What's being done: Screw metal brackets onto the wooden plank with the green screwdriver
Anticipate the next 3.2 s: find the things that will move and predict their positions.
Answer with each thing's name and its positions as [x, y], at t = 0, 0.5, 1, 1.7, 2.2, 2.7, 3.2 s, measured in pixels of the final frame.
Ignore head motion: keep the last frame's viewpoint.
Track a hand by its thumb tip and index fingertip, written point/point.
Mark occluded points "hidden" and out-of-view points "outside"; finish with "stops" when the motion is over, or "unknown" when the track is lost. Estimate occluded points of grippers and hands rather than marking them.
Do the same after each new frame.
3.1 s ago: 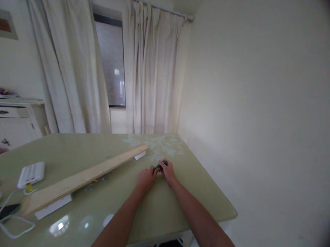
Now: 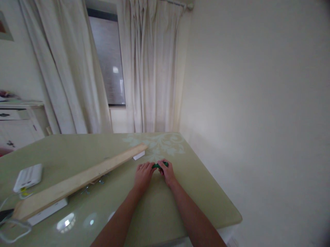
green screwdriver: [157, 165] [156, 164] [154, 165] [149, 167] [157, 163] [137, 150] [130, 146]
wooden plank with white blocks: [87, 177] [87, 177] [87, 177] [87, 177] [87, 177] [95, 171] [94, 174]
left hand: [154, 168]/[155, 166] [156, 168]/[156, 167] [157, 171]/[157, 169] [151, 171]/[154, 169] [133, 163]/[139, 159] unknown
right hand: [158, 159]/[158, 165] [158, 160]/[159, 165] [158, 162]/[159, 167] [151, 177]/[152, 172] [156, 170]/[158, 170] [142, 158]/[134, 150] [128, 143]/[133, 145]

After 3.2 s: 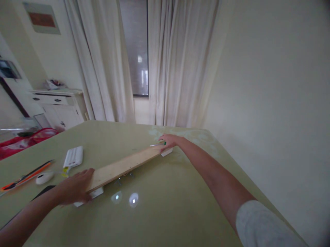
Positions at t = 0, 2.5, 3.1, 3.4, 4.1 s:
green screwdriver: [163, 143] [150, 182] stops
wooden plank with white blocks: [125, 165] [118, 174] stops
left hand: [88, 196]/[95, 177] [220, 180]/[230, 180] [213, 183]/[233, 182] [228, 207]/[258, 224] [167, 169]/[180, 167]
right hand: [156, 137]/[160, 140] [234, 143]/[222, 140] [225, 138]/[216, 135] [216, 136]/[207, 132] [159, 198]/[159, 171]

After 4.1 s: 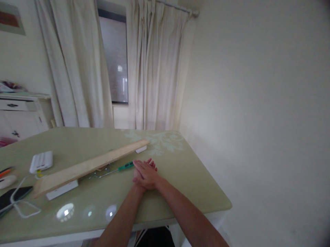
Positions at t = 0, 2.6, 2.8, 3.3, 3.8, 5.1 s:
right hand: [130, 180]/[132, 162] [139, 187]/[138, 169] [144, 162]/[150, 154] unknown

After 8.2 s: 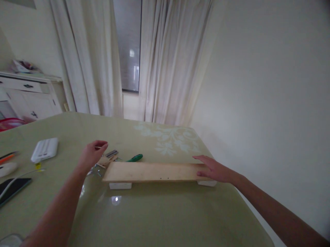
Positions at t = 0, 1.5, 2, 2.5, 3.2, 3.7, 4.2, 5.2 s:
green screwdriver: [134, 159] [172, 140] [190, 187] [204, 179] [205, 133] [206, 127] [190, 137] [172, 149]
small metal bracket: hidden hidden hidden [121, 161] [166, 179] [164, 176] [162, 178] [163, 179]
left hand: [108, 143]/[107, 144] [89, 156]/[91, 156] unknown
right hand: [196, 173]/[193, 158] [181, 149]/[177, 145] [197, 200]/[190, 197] [206, 191]/[199, 186] [202, 123]/[199, 127] [206, 125]/[203, 128] [183, 133]/[186, 136] [163, 148]/[170, 149]

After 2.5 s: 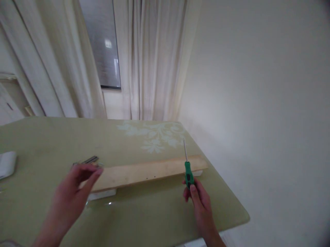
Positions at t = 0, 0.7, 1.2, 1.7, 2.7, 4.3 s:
green screwdriver: [189, 172] [177, 133] [180, 131] [167, 139] [152, 151] [151, 156]
small metal bracket: [98, 168] [152, 178] [150, 175] [149, 177] stops
left hand: [110, 171]/[107, 170] [155, 173]/[155, 179] [155, 175]/[155, 180] [152, 180]/[153, 181] [151, 183]/[150, 180] [68, 186]/[68, 187]
right hand: [191, 182]/[186, 178] [181, 118]/[179, 122] [185, 119]/[183, 123] [163, 130]/[168, 133] [145, 148]/[153, 147] [149, 155]/[143, 147]

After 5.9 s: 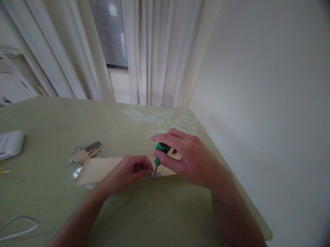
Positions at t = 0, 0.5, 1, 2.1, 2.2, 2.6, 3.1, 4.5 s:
green screwdriver: [159, 155] [159, 155] [160, 154] [160, 155] [160, 154] [165, 146] [158, 153] [152, 154]
right hand: [157, 153]/[151, 141] [157, 154]/[151, 142] [158, 151]/[152, 142] [161, 157]/[151, 142] [159, 156]/[151, 138] [164, 148]/[158, 130] [158, 153]/[150, 136] [155, 158]/[136, 140]

